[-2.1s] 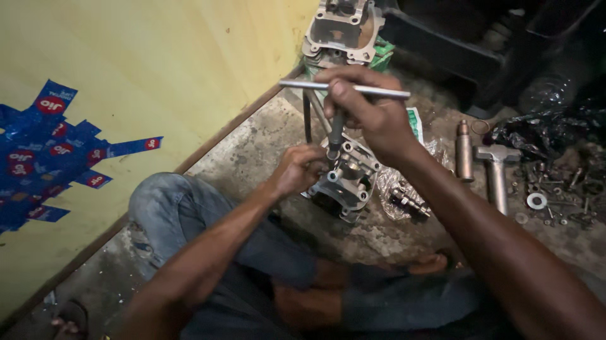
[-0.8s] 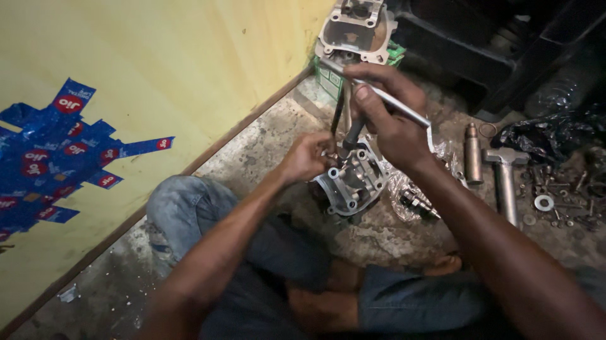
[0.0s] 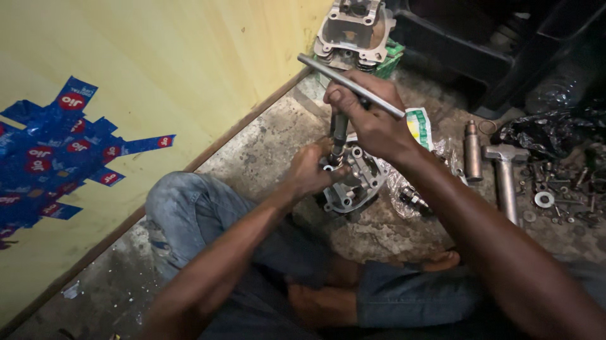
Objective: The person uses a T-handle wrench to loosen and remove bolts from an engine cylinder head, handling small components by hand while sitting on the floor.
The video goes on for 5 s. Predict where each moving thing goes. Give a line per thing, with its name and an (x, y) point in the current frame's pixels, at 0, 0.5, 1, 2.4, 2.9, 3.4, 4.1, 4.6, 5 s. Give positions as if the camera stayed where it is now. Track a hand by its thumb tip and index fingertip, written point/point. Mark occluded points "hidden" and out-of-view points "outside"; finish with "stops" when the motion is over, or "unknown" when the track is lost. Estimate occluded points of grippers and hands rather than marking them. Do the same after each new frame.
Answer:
T-handle wrench with clamp frame: (340, 123) (337, 123) (346, 121) (344, 113) (347, 110) (350, 113) (354, 114) (325, 122) (316, 123)
small green-handled screwdriver: hidden hidden hidden hidden hidden (441, 33) (441, 32) (400, 50) (392, 58)
left hand: (347, 172)/(339, 160) (353, 168)/(346, 155) (354, 168)/(344, 140) (349, 163)/(341, 148) (352, 163)/(339, 139) (351, 168)/(338, 142) (355, 169)/(336, 146) (350, 166)/(336, 133) (352, 167)/(340, 135)
right hand: (333, 92)/(330, 100) (322, 88)/(323, 99) (334, 89)/(330, 95) (336, 90)/(324, 81) (338, 79)/(343, 64) (340, 63)/(365, 63) (342, 60)/(366, 57) (321, 73)/(337, 72) (314, 76)/(330, 75)

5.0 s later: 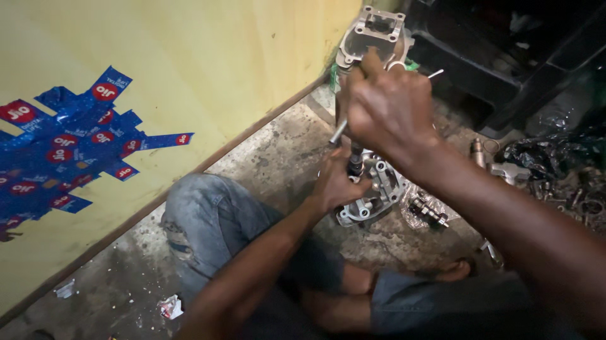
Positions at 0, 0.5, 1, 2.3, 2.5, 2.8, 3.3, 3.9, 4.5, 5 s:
T-handle wrench with clamp frame: (348, 132) (369, 128) (379, 129) (382, 128) (384, 128) (387, 127) (388, 128) (395, 127) stops
small green-handled screwdriver: (431, 76) (454, 74) (456, 60) hidden hidden hidden hidden hidden hidden hidden
left hand: (367, 177)/(357, 145) (368, 177)/(357, 154) (369, 181)/(355, 170) (371, 184)/(361, 168) (364, 184)/(345, 169) (374, 187)/(363, 147) (374, 191)/(372, 162) (374, 190)/(370, 158) (371, 189)/(369, 162) (375, 189)/(377, 163)
right hand: (352, 87)/(366, 87) (365, 82)/(384, 86) (373, 85)/(394, 92) (380, 87)/(397, 90) (380, 88)/(399, 92) (385, 88)/(402, 89) (387, 89)/(404, 93) (393, 86)/(405, 87) (395, 87)/(407, 89) (398, 83)/(416, 93)

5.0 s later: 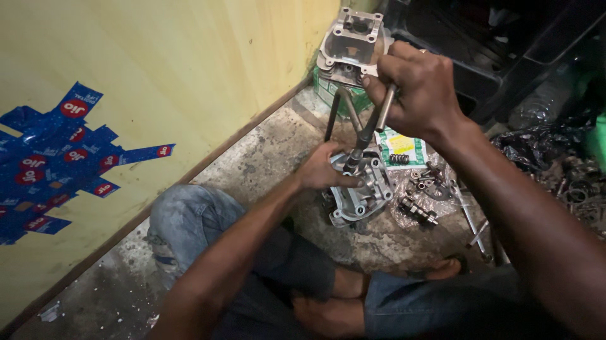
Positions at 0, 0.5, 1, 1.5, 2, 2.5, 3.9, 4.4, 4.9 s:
small green-handled screwdriver: hidden hidden hidden (420, 98) (398, 149) (384, 173) (375, 175) (372, 174) (379, 173)
right hand: (370, 80)/(389, 88) (371, 80)/(385, 86) (378, 76)/(388, 82) (393, 105)/(414, 69) (408, 123)/(394, 145) (368, 172)/(370, 165) (363, 172)/(365, 169) (363, 172)/(364, 168) (366, 172)/(369, 167)

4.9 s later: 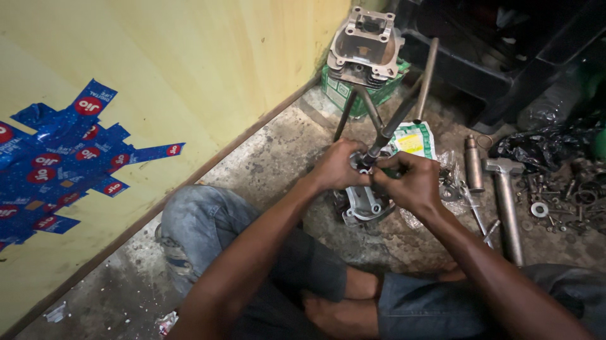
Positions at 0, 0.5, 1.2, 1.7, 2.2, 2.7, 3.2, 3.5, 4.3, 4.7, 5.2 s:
small green-handled screwdriver: (394, 172) (395, 172) (401, 170) (402, 170) (400, 169) (403, 156) (401, 161) (395, 165) (394, 166) (430, 139) (412, 152)
right hand: (381, 171)/(384, 165) (382, 170)/(384, 166) (390, 171)/(393, 166) (389, 170)/(392, 168) (387, 169)/(390, 161) (386, 160)/(389, 156) (386, 165)/(385, 159) (380, 172)/(380, 164) (383, 172)/(380, 163) (417, 141)/(419, 149) (403, 159)/(409, 152)

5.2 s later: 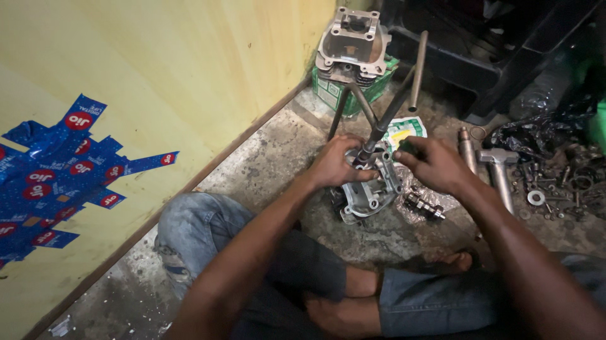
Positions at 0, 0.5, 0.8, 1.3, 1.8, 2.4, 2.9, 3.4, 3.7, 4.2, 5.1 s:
small green-handled screwdriver: (405, 148) (396, 160) (399, 154) (389, 167) (388, 169) (385, 167) (386, 165) (382, 166) (393, 162) (396, 156) (387, 170)
right hand: (396, 156)/(402, 149) (386, 169)/(392, 172) (387, 162)/(391, 164) (380, 174)/(376, 160) (377, 173)/(373, 162) (376, 168)/(377, 157) (378, 167)/(379, 157) (378, 170)/(376, 158) (380, 164)/(381, 159) (386, 158)/(388, 152) (380, 177)/(376, 161)

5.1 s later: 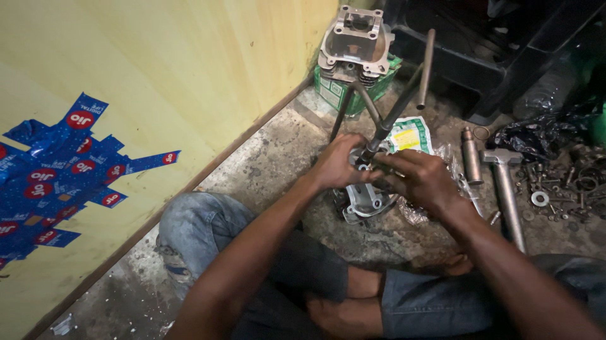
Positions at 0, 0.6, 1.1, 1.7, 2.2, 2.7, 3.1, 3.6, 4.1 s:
small green-handled screwdriver: (388, 169) (389, 164) (390, 164) (391, 165) (409, 154) (407, 156) (392, 168) stops
right hand: (381, 177)/(377, 161) (381, 167)/(379, 156) (382, 167)/(380, 157) (380, 169)/(381, 159) (395, 157)/(401, 151) (390, 161)/(395, 152) (381, 176)/(380, 160) (384, 171)/(380, 160) (382, 171)/(381, 159)

